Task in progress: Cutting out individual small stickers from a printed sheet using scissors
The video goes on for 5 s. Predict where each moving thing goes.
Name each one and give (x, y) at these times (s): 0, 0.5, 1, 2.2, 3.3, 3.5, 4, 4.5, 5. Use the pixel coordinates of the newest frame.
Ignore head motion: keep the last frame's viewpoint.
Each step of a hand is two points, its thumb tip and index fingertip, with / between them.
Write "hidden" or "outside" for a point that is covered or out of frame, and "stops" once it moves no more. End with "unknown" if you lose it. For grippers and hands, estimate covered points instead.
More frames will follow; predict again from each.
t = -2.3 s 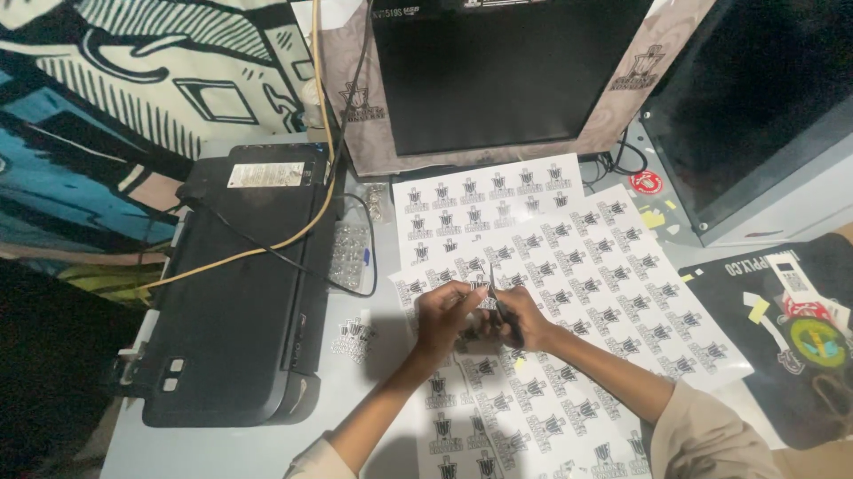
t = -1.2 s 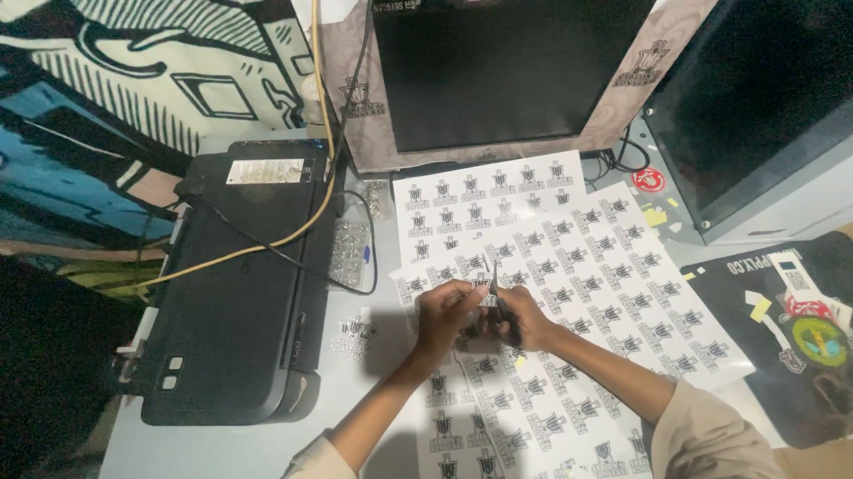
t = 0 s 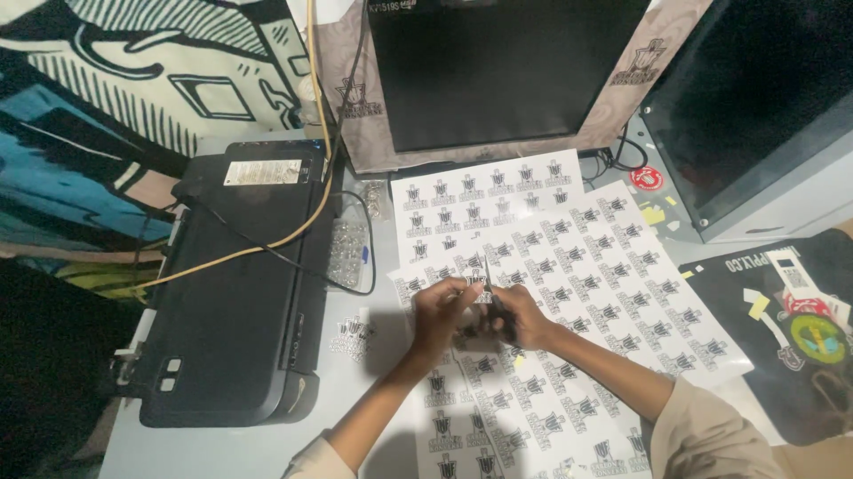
small printed sticker piece: (478, 290) (460, 276) (461, 280) (460, 281) (463, 284) (464, 284) (463, 284) (461, 287) (471, 293)
left hand: (484, 288)/(479, 298) (468, 273)/(465, 277) (472, 287)/(464, 281) (470, 285)/(464, 284) (470, 287)/(465, 284) (473, 291)/(468, 284) (470, 288)/(464, 284) (466, 286)/(463, 284) (471, 289)/(469, 291)
right hand: (480, 300)/(477, 315) (477, 331)/(482, 325) (491, 345)/(483, 331) (488, 344)/(481, 331) (483, 335)/(485, 326) (479, 327)/(485, 326) (483, 329)/(484, 328) (485, 338)/(482, 333) (496, 325)/(488, 325)

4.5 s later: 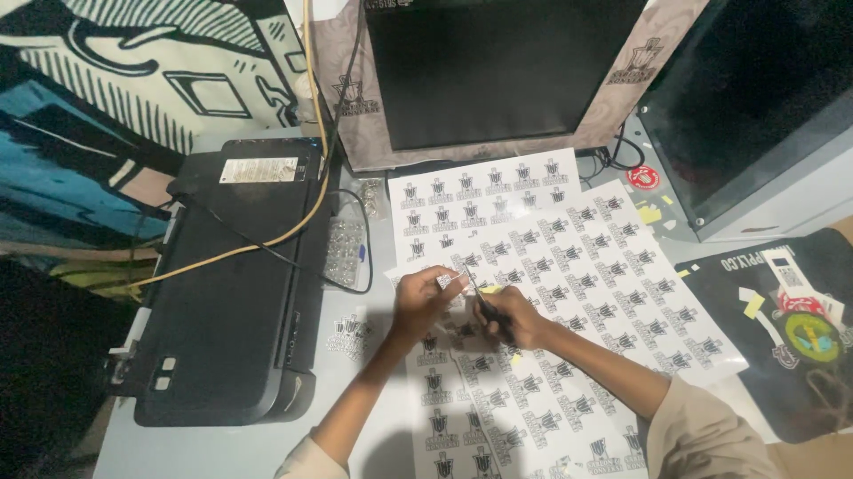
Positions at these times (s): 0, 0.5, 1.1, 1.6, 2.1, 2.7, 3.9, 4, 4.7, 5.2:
small printed sticker piece: (458, 286) (468, 292) (464, 294) (471, 291) (475, 290) (479, 290) (480, 300) stops
left hand: (464, 285)/(461, 283) (469, 288)/(467, 289) (468, 284)/(466, 286) (470, 283)/(467, 291) (471, 286)/(468, 293) (481, 291)/(473, 299) (484, 298)/(473, 310) (481, 297)/(475, 309) (476, 290)/(468, 300) (477, 298)/(464, 306)
right hand: (483, 336)/(480, 332) (493, 324)/(486, 324) (498, 322)/(483, 332) (501, 311)/(492, 327) (496, 320)/(489, 328) (494, 337)/(484, 331) (491, 347)/(483, 338) (488, 347)/(484, 338) (479, 342)/(483, 335) (484, 347)/(491, 340)

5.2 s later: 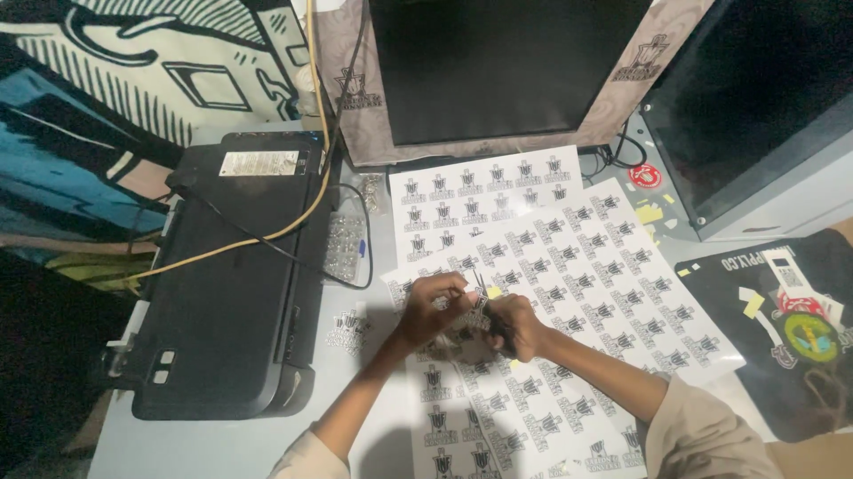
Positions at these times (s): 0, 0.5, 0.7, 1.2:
black-handled scissors: (486, 306) (485, 306) (486, 304) (510, 271)
left hand: (478, 295)/(466, 304) (472, 295)/(464, 306) (472, 297)/(462, 304) (457, 277)/(458, 272)
right hand: (485, 345)/(492, 338) (481, 343)/(493, 342) (487, 344)/(491, 339) (470, 297)/(483, 288)

